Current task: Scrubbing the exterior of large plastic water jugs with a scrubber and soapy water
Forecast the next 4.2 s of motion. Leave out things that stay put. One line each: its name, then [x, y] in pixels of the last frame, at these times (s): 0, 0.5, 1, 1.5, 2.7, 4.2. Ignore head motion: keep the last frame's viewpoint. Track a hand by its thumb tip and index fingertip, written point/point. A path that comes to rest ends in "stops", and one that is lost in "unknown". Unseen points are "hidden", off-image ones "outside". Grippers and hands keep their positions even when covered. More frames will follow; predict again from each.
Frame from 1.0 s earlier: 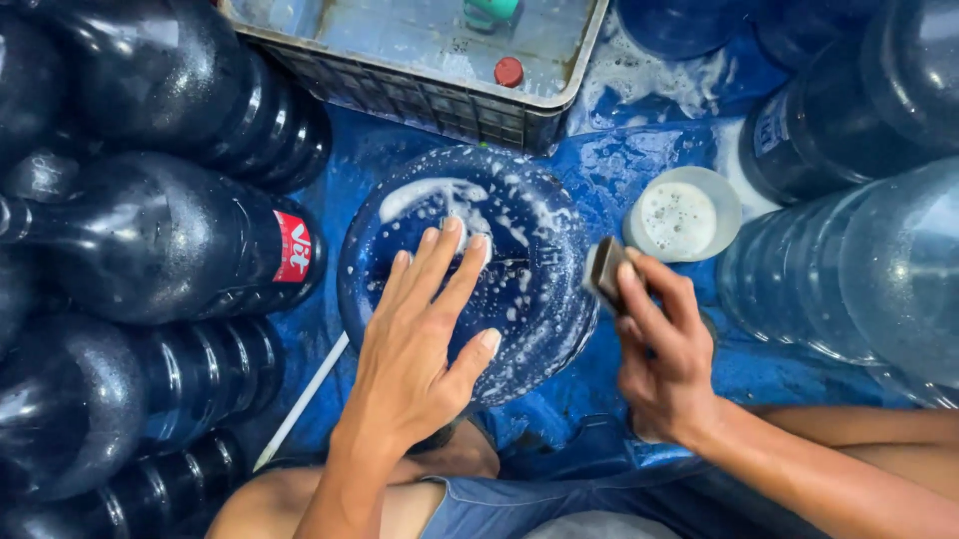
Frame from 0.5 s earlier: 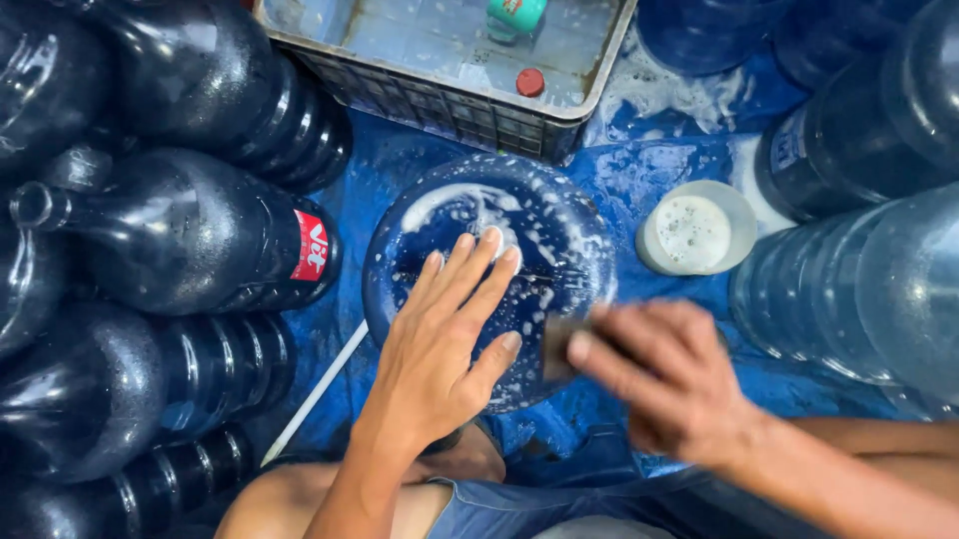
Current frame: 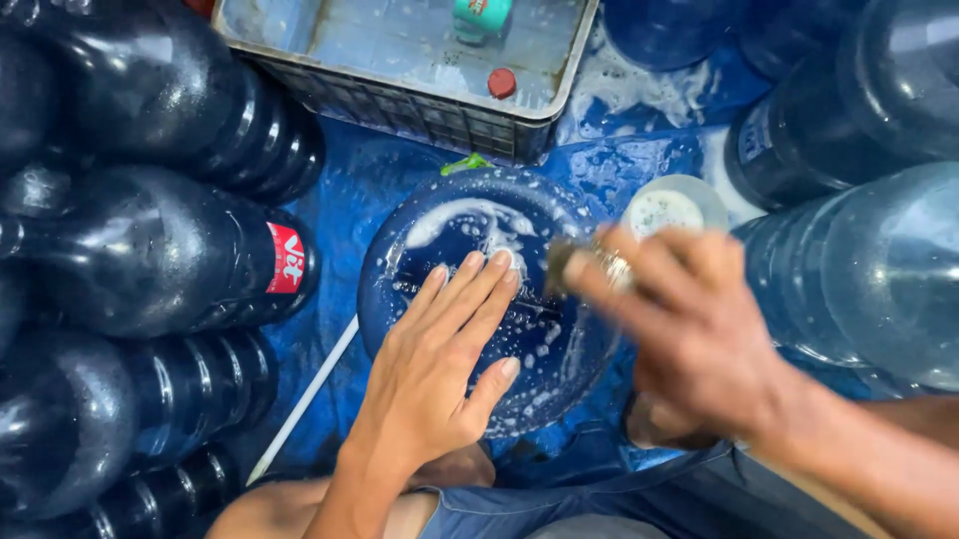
soapy blue water jug: [487, 301] [477, 295] [454, 282] [452, 289] [451, 287] [493, 323]
dark scrub brush: [577, 269] [605, 272] [584, 332] [547, 367] [587, 311] [582, 334]
left hand: [512, 358]/[517, 272] [494, 339]/[491, 258] [474, 314]/[451, 238] [472, 344]/[460, 253] [474, 331]/[472, 258] [519, 380]/[537, 319]
right hand: [663, 322]/[575, 267] [641, 310]/[626, 277] [593, 333]/[584, 343] [589, 403]/[554, 364] [586, 351]/[600, 313] [615, 445]/[591, 338]

